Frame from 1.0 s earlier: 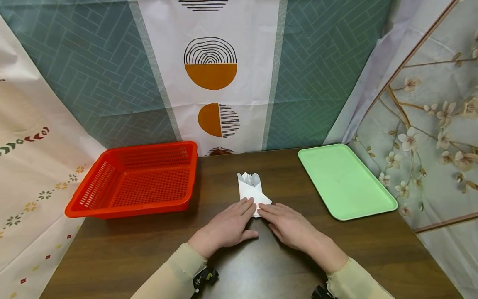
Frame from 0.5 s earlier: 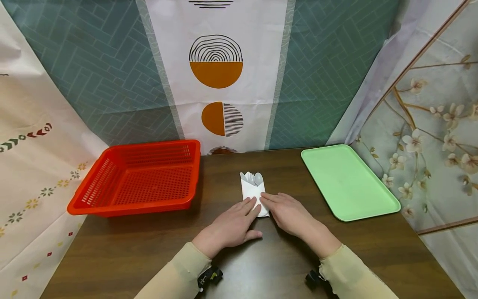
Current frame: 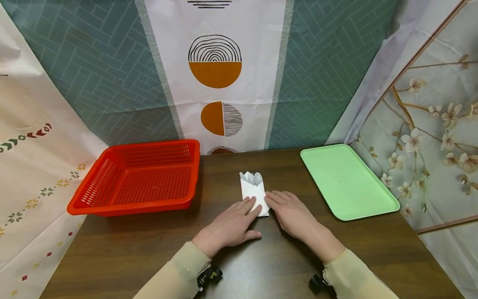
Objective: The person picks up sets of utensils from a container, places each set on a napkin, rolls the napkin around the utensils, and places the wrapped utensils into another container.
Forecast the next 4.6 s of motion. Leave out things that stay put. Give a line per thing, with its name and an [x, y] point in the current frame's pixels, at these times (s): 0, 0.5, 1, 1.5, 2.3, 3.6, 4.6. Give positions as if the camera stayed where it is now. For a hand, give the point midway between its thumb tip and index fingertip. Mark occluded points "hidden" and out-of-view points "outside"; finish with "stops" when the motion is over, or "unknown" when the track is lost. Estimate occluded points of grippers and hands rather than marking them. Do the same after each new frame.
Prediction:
left hand: [259, 221] [259, 220] [254, 225] [251, 223] [246, 229] [246, 200] [247, 200]
right hand: [267, 205] [266, 213] [266, 214] [265, 218] [265, 219] [265, 220] [263, 223]

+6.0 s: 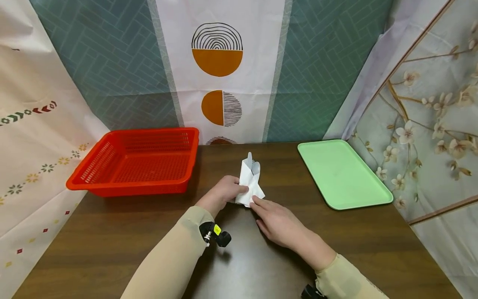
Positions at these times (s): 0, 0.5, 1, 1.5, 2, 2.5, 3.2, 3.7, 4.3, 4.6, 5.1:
white napkin-wrapped cutlery bundle: [249, 180] [248, 172] [240, 166] [235, 156] [238, 156] [238, 155] [239, 154] [237, 154] [232, 151] stops
left hand: [246, 190] [247, 181] [246, 175] [242, 166] [243, 166] [243, 165] [242, 163] [241, 163] [238, 161] stops
right hand: [252, 214] [254, 203] [251, 196] [246, 177] [250, 173] [253, 172] [256, 170] [255, 163] [246, 167] [245, 165] [247, 163]

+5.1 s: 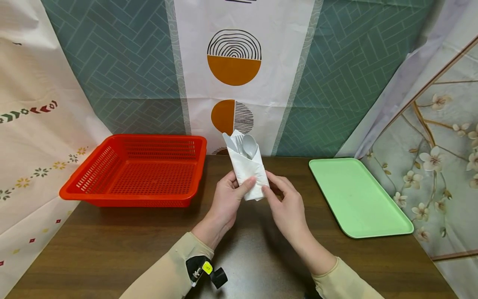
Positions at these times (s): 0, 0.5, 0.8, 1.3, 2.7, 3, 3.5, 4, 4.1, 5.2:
white napkin-wrapped cutlery bundle: [246, 166] [248, 166] [248, 166] [249, 167] [250, 167] [250, 168] [244, 165] [242, 162] [241, 162] [219, 157]
left hand: [252, 175] [252, 175] [252, 174] [252, 175] [254, 176] [253, 175] [248, 172] [246, 171] [245, 170] [219, 169]
right hand: [261, 180] [261, 182] [261, 182] [260, 181] [257, 181] [258, 179] [255, 192] [256, 191] [255, 192] [242, 187]

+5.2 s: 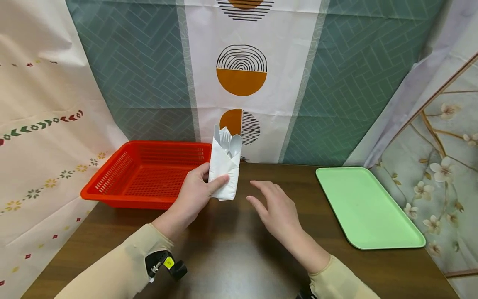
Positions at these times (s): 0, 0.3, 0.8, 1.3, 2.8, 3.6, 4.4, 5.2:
white napkin-wrapped cutlery bundle: [225, 163] [216, 161] [199, 157] [186, 158] [183, 177] [185, 181] stops
left hand: [224, 174] [215, 172] [196, 167] [182, 167] [178, 184] [180, 190] [176, 188] [178, 195]
right hand: [246, 191] [235, 196] [216, 203] unknown

